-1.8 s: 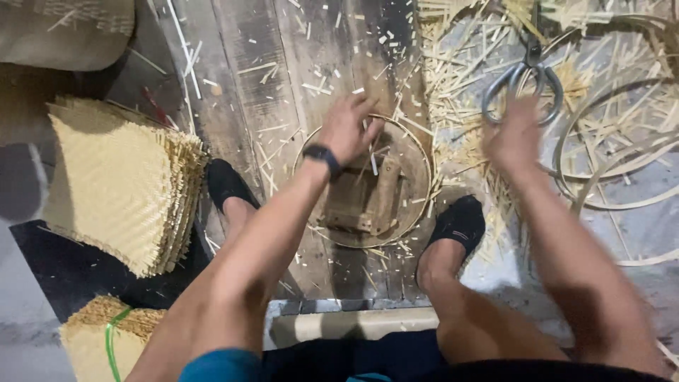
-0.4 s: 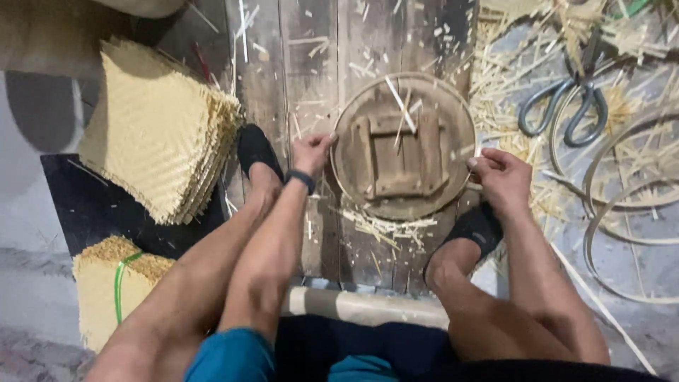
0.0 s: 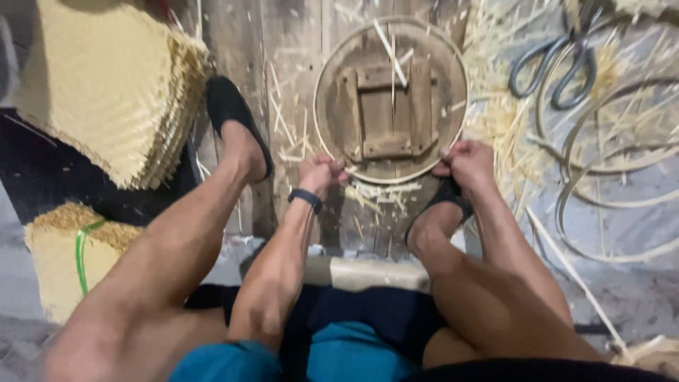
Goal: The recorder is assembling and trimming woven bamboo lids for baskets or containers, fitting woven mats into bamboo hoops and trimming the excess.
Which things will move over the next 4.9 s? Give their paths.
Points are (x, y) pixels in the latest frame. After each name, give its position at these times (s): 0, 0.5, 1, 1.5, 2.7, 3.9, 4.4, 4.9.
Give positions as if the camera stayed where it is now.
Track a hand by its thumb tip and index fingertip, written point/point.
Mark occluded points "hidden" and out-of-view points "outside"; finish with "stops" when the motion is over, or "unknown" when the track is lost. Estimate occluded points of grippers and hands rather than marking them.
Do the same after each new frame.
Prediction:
round wooden mold: (390, 101) (403, 83) (527, 142) (393, 96) hidden hidden hidden hidden
round woven bamboo lid: (390, 101) (391, 71) (365, 69) hidden hidden hidden hidden hidden
woven bamboo mat: (95, 85) (95, 85) (95, 85) (106, 92) (415, 103) (417, 84) (392, 105) (413, 100)
bamboo hoop: (631, 143) (631, 143) (631, 143) (631, 143) (631, 143) (631, 143) (667, 136) outside
left hand: (341, 165)/(335, 165) (350, 157)/(330, 118) (335, 127)/(325, 102) (187, 133)/(113, 102) (365, 192)/(374, 181) (334, 111)/(320, 107) (328, 118)/(305, 100) (356, 62)/(342, 37)
right hand: (445, 146)/(449, 149) (405, 112)/(408, 77) (559, 187)/(552, 166) (463, 93)/(437, 68) (511, 97)/(485, 101) (392, 143)/(396, 105) (576, 158)/(622, 159) (669, 268)/(659, 237)

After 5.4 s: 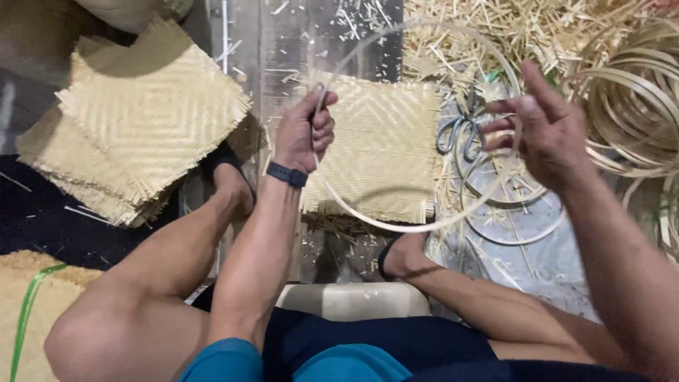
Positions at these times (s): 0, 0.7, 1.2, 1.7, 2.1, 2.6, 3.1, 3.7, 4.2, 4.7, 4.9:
woven bamboo mat: (371, 149) (371, 149) (371, 149) (371, 149) (371, 149) (371, 149) (371, 129) (363, 165) (387, 154) (392, 138) (392, 138)
bamboo hoop: (417, 125) (383, 133) (358, 128) (355, 134) (356, 133) (358, 140) (368, 123) (366, 161) (387, 154) (385, 140) (385, 140)
left hand: (316, 87)/(331, 102) (289, 100)/(296, 116) (290, 122)/(287, 117) (296, 140)/(293, 134) (297, 142)/(291, 133) (298, 146)/(294, 141) (360, 82)/(362, 85) (350, 105)/(350, 106) (330, 117)/(326, 123) (285, 128)/(286, 134) (261, 133)/(266, 132)
right hand: (520, 103)/(528, 63) (482, 111)/(467, 95) (422, 137)/(425, 127) (413, 137)/(416, 133) (411, 137)/(413, 135) (415, 145)/(417, 142) (331, 203)/(341, 165) (386, 118)/(385, 122) (392, 124)/(384, 142) (403, 126)/(402, 129) (436, 120)/(445, 124)

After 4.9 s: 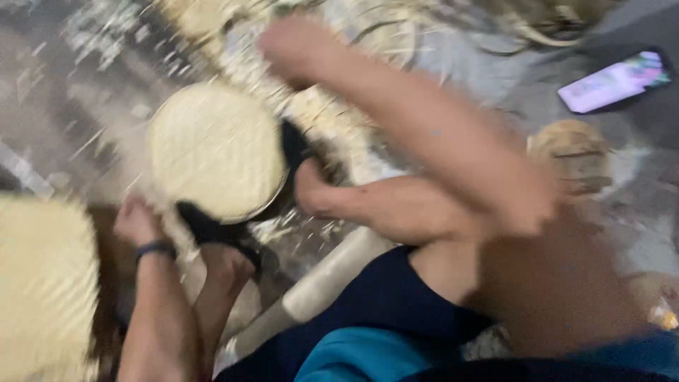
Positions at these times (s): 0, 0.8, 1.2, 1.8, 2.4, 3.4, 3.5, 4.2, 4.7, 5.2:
round wooden mold: hidden (238, 183) (212, 175) (194, 188) (202, 192) (206, 189) (208, 189) (222, 188) (226, 188) (216, 188)
metal scissors: (269, 64) (269, 64) (269, 64) (304, 101) (341, 153) (258, 143) (247, 140) (246, 127) (248, 123) (262, 120)
woven bamboo mat: (217, 152) (235, 180) (211, 173) (192, 186) (201, 189) (207, 188) (209, 188) (222, 188) (226, 188) (216, 188)
bamboo hoop: (217, 154) (236, 182) (213, 177) (195, 188) (204, 191) (208, 188) (210, 188) (222, 188) (226, 188) (216, 188)
left hand: (136, 204)/(141, 197) (109, 211)/(128, 201) (216, 167)/(162, 175) (247, 199)/(215, 161) (231, 149)/(192, 174) (257, 157)/(202, 164) (261, 159)/(208, 166) (283, 193)/(234, 167) (272, 227)/(247, 182) (247, 188)/(187, 173)
right hand: (281, 74)/(295, 71) (299, 100)/(285, 128) (320, 79)/(326, 62) (316, 118)/(318, 86) (376, 156)/(374, 151) (294, 151)/(303, 130) (277, 142)/(290, 121) (276, 132)/(290, 106) (277, 134)/(299, 114) (293, 127)/(303, 109)

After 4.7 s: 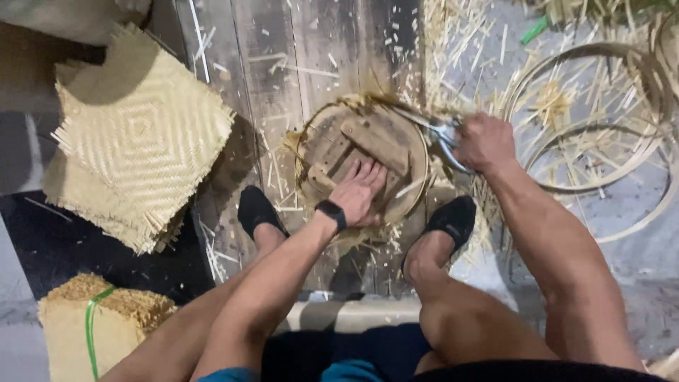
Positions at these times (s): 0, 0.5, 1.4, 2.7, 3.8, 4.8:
round wooden mold: (363, 162) (361, 159) (365, 164) (357, 164) (364, 173) (363, 180)
bamboo hoop: (363, 162) (361, 159) (365, 164) (357, 164) (364, 173) (363, 180)
left hand: (376, 220)/(382, 168) (382, 175)/(346, 132) (387, 201)/(388, 143) (393, 185)/(364, 152) (354, 213)/(384, 183) (351, 214)/(370, 210)
right hand: (439, 144)/(470, 138) (457, 146)/(476, 135) (455, 139)/(482, 135) (447, 146)/(467, 129) (450, 148)/(471, 142) (443, 139)/(456, 129)

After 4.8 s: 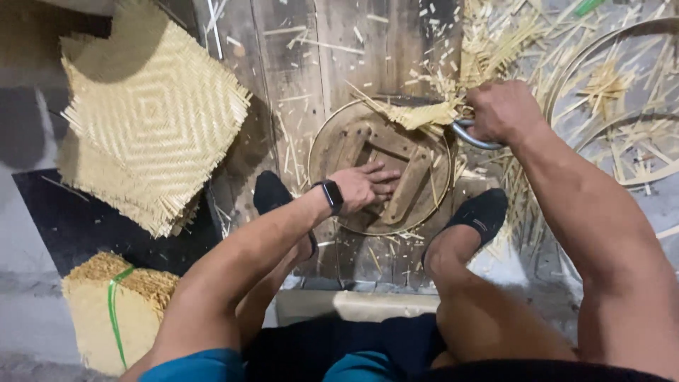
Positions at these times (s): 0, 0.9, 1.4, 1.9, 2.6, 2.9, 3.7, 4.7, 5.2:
round wooden mold: (380, 167) (380, 163) (387, 169) (384, 178) (382, 173) (380, 166) (391, 147) (451, 216) (410, 129)
metal scissors: (458, 124) (484, 134) (475, 129) (568, 80) stops
woven bamboo mat: (155, 108) (155, 108) (155, 108) (155, 108) (155, 108) (155, 108) (155, 108) (155, 108) (130, 123)
bamboo hoop: (380, 167) (378, 164) (392, 170) (387, 177) (381, 176) (375, 170) (378, 160) outside outside
left hand: (367, 202)/(387, 198) (393, 217)/(388, 161) (395, 221)/(412, 177) (414, 114)/(412, 104) (349, 115)/(340, 119) (334, 127)/(330, 124) (348, 182)/(332, 184) (309, 88)/(313, 79) (210, 156)/(201, 143)
right hand: (469, 123)/(484, 112) (482, 145)/(502, 139) (480, 133)/(490, 122) (476, 145)/(483, 140) (440, 187)/(450, 185) (446, 178)/(448, 175) (441, 155)/(455, 133) (509, 225)/(480, 213) (489, 169)/(461, 159)

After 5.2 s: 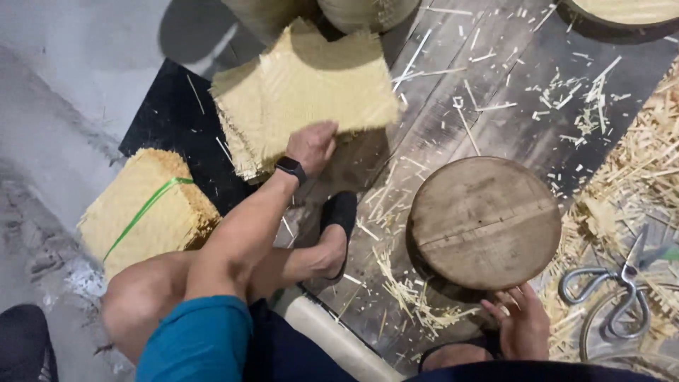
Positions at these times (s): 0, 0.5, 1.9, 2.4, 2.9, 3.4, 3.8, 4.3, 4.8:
woven bamboo mat: (324, 85) (462, 197) (474, 192) (454, 193) (485, 230) stops
bamboo hoop: (638, 374) (638, 374) (638, 374) outside outside outside outside outside (580, 314)
left hand: (330, 141)/(332, 128) (415, 274)/(434, 260) (410, 180)/(406, 169) (397, 182)/(392, 170) (444, 167)/(423, 123) (592, 283)/(581, 309) (605, 302)/(542, 349) (507, 237)/(522, 245) (489, 157)/(479, 183)
right hand: (536, 288)/(510, 269) (514, 244)/(512, 247) (462, 242)/(489, 214) (595, 362)/(626, 372) outside outside (562, 335)/(606, 357) outside outside

